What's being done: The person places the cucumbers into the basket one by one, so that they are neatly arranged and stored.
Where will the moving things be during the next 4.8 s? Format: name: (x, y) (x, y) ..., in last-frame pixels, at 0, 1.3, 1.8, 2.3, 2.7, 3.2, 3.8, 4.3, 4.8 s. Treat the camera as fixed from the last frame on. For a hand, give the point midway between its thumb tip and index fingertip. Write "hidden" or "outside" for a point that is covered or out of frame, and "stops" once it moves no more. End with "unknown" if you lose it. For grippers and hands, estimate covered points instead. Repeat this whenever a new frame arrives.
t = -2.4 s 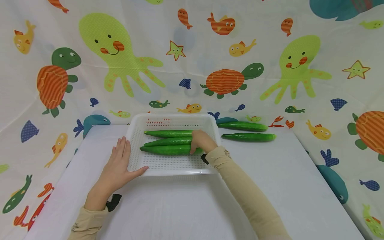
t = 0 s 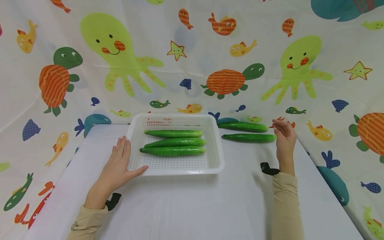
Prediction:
green cucumber: (249, 138) (249, 138) (248, 137) (246, 137) (246, 140) (245, 144) (246, 152) stops
right hand: (273, 125) (269, 139) (264, 140) (260, 142) (256, 142) (255, 145) (256, 153) stops

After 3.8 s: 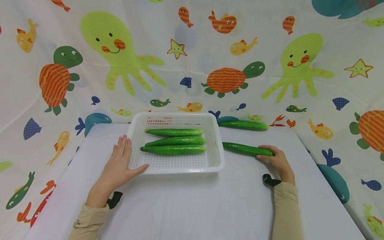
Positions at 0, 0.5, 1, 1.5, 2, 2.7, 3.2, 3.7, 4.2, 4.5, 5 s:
green cucumber: (247, 150) (247, 151) (247, 150) (249, 147) (251, 137) (248, 131) (225, 134) (202, 144) (191, 151) (186, 153) (183, 154)
right hand: (256, 152) (256, 153) (257, 152) (259, 149) (263, 140) (263, 134) (242, 135) (219, 143) (204, 150) (197, 152) (195, 153)

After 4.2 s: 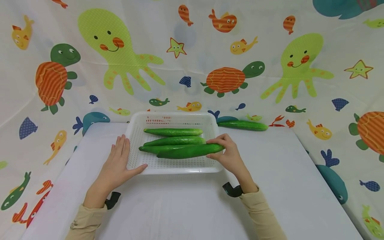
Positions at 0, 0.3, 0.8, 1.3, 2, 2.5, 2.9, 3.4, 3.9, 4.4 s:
green cucumber: (190, 151) (185, 153) (182, 154) (178, 156) (172, 159) stops
right hand: (203, 150) (197, 152) (194, 153) (192, 156) (189, 161) (192, 159) (193, 158) (190, 152) (186, 145) (193, 143)

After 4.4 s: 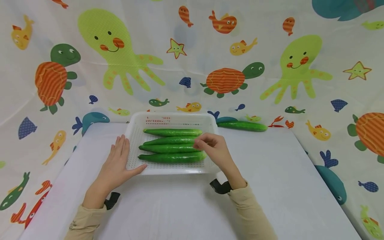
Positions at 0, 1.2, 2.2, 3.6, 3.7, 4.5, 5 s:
green cucumber: (241, 126) (241, 126) (240, 127) (242, 144) (243, 146) (245, 159) (246, 162)
right hand: (192, 143) (266, 105) (256, 129) (256, 145) (256, 147) (256, 162) (257, 167)

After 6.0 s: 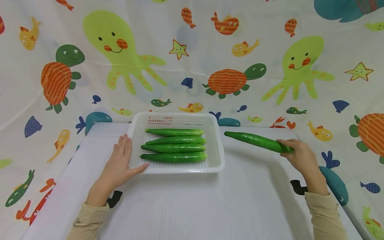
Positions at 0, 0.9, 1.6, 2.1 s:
green cucumber: (259, 141) (230, 126) (192, 136) (178, 148)
right hand: (277, 148) (250, 129) (213, 135) (197, 146)

